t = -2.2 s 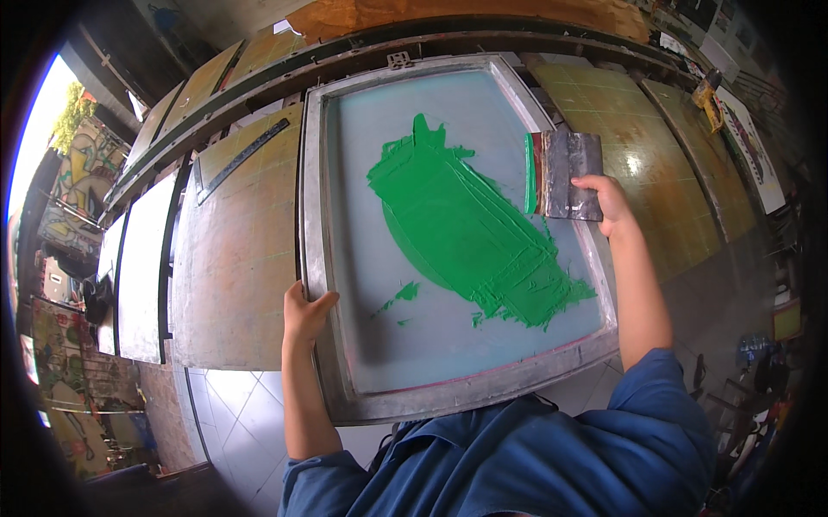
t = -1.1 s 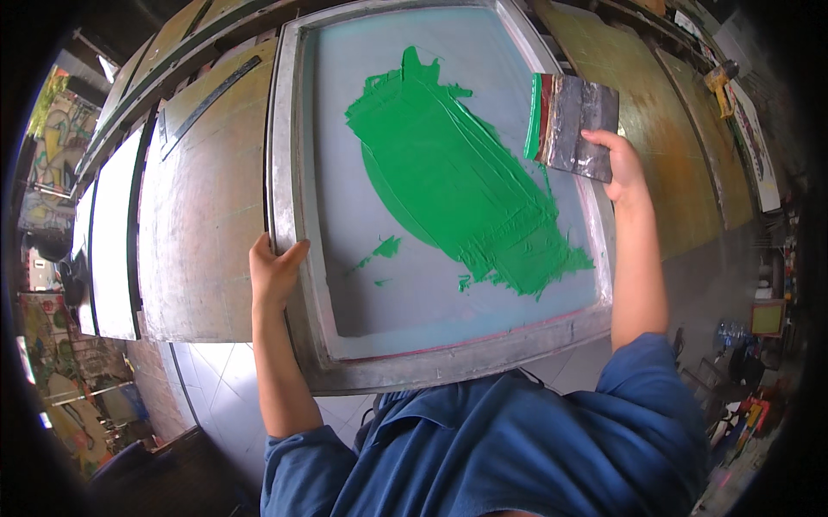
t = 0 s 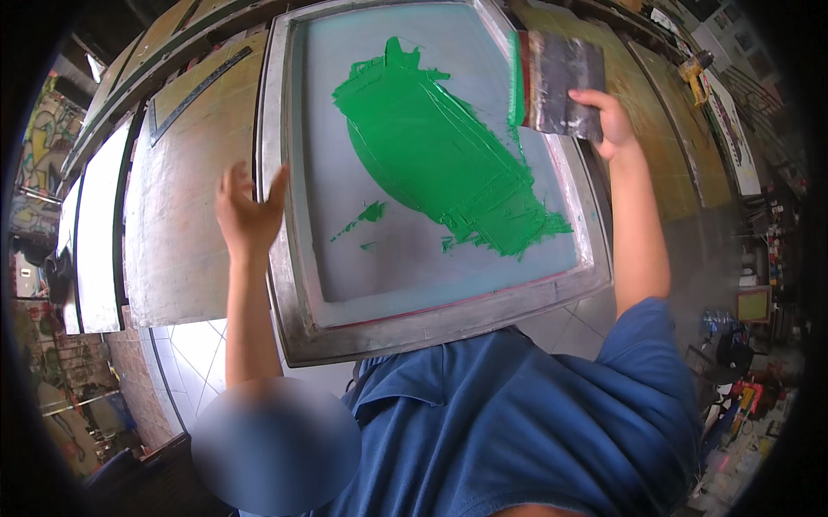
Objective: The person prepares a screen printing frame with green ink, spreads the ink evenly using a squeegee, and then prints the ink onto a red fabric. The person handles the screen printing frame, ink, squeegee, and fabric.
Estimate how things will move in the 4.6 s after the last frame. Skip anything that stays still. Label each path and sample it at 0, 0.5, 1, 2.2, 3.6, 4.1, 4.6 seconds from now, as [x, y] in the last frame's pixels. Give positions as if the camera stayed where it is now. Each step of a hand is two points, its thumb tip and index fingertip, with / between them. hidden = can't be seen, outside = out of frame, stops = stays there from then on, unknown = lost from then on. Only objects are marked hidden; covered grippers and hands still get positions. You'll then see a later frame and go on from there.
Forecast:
dark squeegee with green-inked blade: [559, 85] [397, 79] [368, 65] [473, 183] [366, 77] [433, 144] [451, 128]
left hand: [289, 170]/[247, 164] [381, 83]/[376, 58] [345, 62]/[347, 47] [441, 200]/[436, 199] [345, 81]/[337, 77] [411, 164]/[403, 154] [424, 149]/[413, 139]
right hand: [571, 93]/[561, 89] [416, 70]/[407, 62] [370, 47]/[369, 44] [485, 184]/[480, 175] [368, 58]/[373, 52] [455, 138]/[447, 128] [467, 125]/[458, 117]

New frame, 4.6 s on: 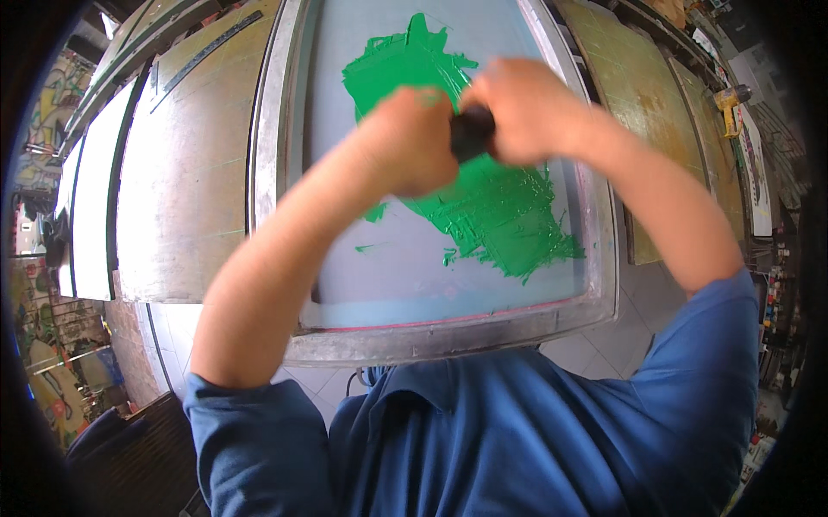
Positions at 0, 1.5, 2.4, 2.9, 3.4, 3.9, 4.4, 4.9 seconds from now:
dark squeegee with green-inked blade: [472, 133] [369, 49] [384, 45] [419, 95] [503, 196] [492, 134] [566, 132] [586, 150]
left hand: [437, 155]/[426, 139] [344, 53]/[333, 48] [354, 45]/[341, 43] [396, 104]/[392, 89] [469, 221]/[466, 215] [461, 148]/[394, 89] [276, 180]/[251, 186] [286, 239]/[249, 266]
right hand: [491, 132]/[482, 120] [369, 31]/[381, 24] [387, 25]/[395, 18] [437, 84]/[442, 75] [519, 201]/[516, 190] [528, 150]/[519, 132] [593, 128]/[592, 129] [609, 144]/[589, 142]

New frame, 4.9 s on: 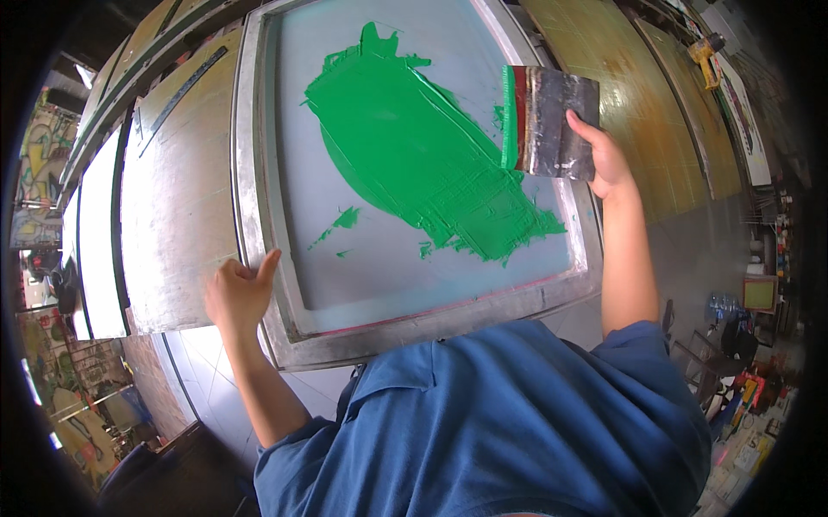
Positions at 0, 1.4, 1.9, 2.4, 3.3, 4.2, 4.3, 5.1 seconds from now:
metal screen printing frame with green ink: [408, 155] [409, 145] [426, 135] [653, 268] [663, 334] [663, 331] [662, 332] [668, 351]
dark squeegee with green-inked blade: [551, 123] [551, 112] [607, 124] [713, 367] [679, 449] [680, 445] [684, 445] [654, 439]
left hand: [275, 254]/[246, 283] [277, 217]/[263, 227] [278, 203]/[260, 208] [584, 234]/[553, 191] [634, 276]/[620, 245] [630, 273]/[615, 238] [630, 271]/[615, 235] [657, 312]/[654, 281]
right hand: [571, 112]/[555, 115] [564, 108]/[551, 109] [627, 131]/[610, 118] [715, 377]/[711, 365] [679, 463]/[678, 452] [670, 463]/[682, 451] [682, 460]/[682, 448] [658, 449]/[659, 437]

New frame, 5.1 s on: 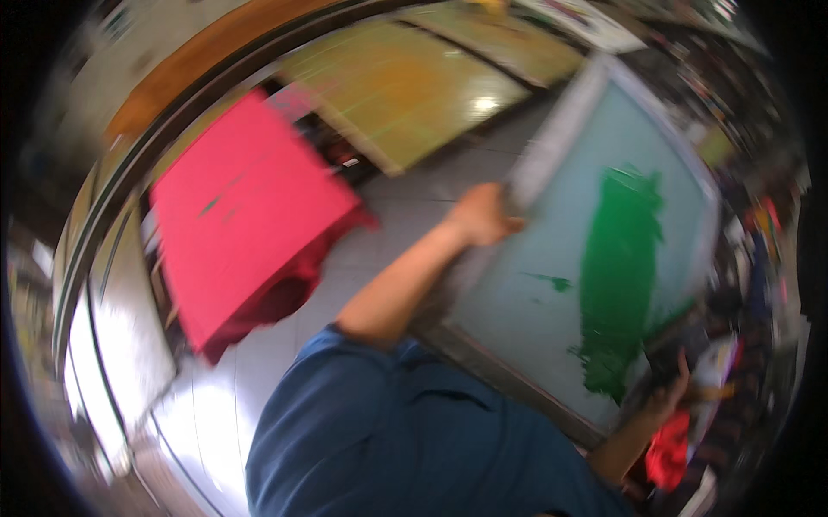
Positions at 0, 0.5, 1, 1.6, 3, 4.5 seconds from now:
metal screen printing frame with green ink: [602, 252] [624, 270] [663, 221] [660, 114] [659, 62] [632, 28]
dark squeegee with green-inked blade: [673, 346] [665, 365] [697, 319] [701, 169] [686, 89] [650, 41]
left hand: [517, 221]/[497, 198] [539, 220]/[533, 212] [608, 173]/[597, 167] [617, 93]/[612, 91] [637, 50]/[632, 49] [615, 19]/[612, 19]
right hand: [684, 352]/[678, 341] [671, 371]/[669, 367] [701, 323]/[701, 323] [706, 168]/[704, 172] [687, 88]/[688, 90] [652, 41]/[652, 42]

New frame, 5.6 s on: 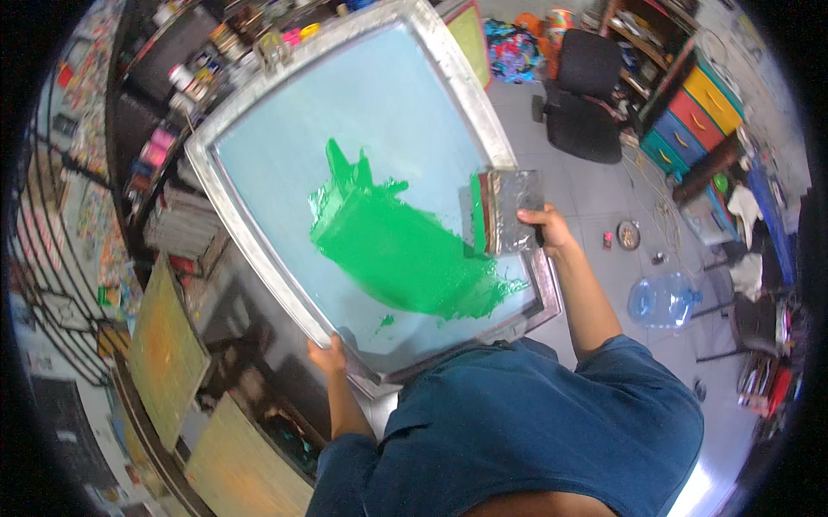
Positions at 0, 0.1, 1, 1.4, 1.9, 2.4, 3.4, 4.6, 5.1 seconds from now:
metal screen printing frame with green ink: [375, 220] [384, 217] [404, 226] [398, 226] [410, 184] [444, 100] [471, 22] [458, 27] [389, 84]
dark squeegee with green-inked blade: [506, 212] [503, 216] [506, 221] [497, 211] [509, 186] [532, 139] [542, 64] [545, 54] [481, 55]
left hand: [333, 334]/[317, 330] [339, 332]/[325, 329] [348, 328]/[339, 328] [351, 332]/[344, 337] [356, 287]/[345, 295] [369, 166]/[354, 165] [398, 69]/[386, 68] [412, 88]/[392, 92] [409, 211]/[391, 225]
right hand: [516, 215]/[512, 207] [515, 216]/[513, 210] [513, 223]/[512, 218] [505, 212]/[508, 207] [522, 186]/[524, 181] [543, 141]/[540, 142] [551, 64]/[547, 66] [552, 51]/[545, 54] [493, 53]/[485, 52]

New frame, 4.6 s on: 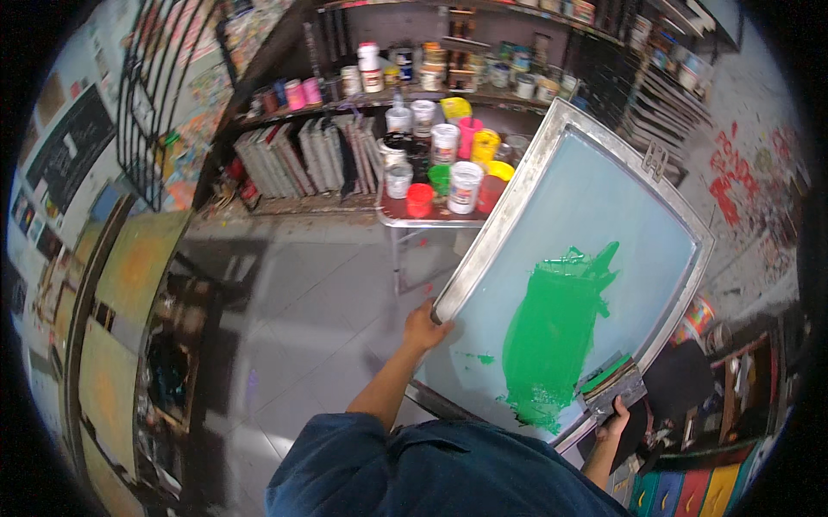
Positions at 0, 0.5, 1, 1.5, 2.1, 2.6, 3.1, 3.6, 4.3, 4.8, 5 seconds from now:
metal screen printing frame with green ink: [569, 297] [419, 313] [301, 298] [330, 282] [333, 272] [347, 253] [349, 257] [363, 286] [392, 251] [420, 257] [422, 268]
dark squeegee with green-inked blade: [613, 389] [545, 353] [467, 339] [458, 297] [442, 297] [440, 298] [458, 277] [464, 294] [513, 264] [563, 255] [566, 287]
left hand: [452, 323]/[439, 304] [322, 409]/[307, 398] [175, 329]/[190, 319] [221, 287]/[222, 289] [219, 295]/[217, 295] [226, 285]/[226, 281] [234, 300]/[234, 290] [264, 318]/[264, 313] [303, 310]/[305, 315] [310, 167]/[318, 169] [339, 140]/[345, 142]
right hand: [620, 396]/[616, 387] [554, 364]/[555, 351] [474, 350]/[481, 322] [465, 300]/[464, 292] [448, 303]/[449, 296] [447, 310]/[448, 300] [466, 289]/[468, 275] [464, 308]/[474, 289] [505, 285]/[542, 246] [563, 271]/[580, 246] [569, 299]/[579, 274]

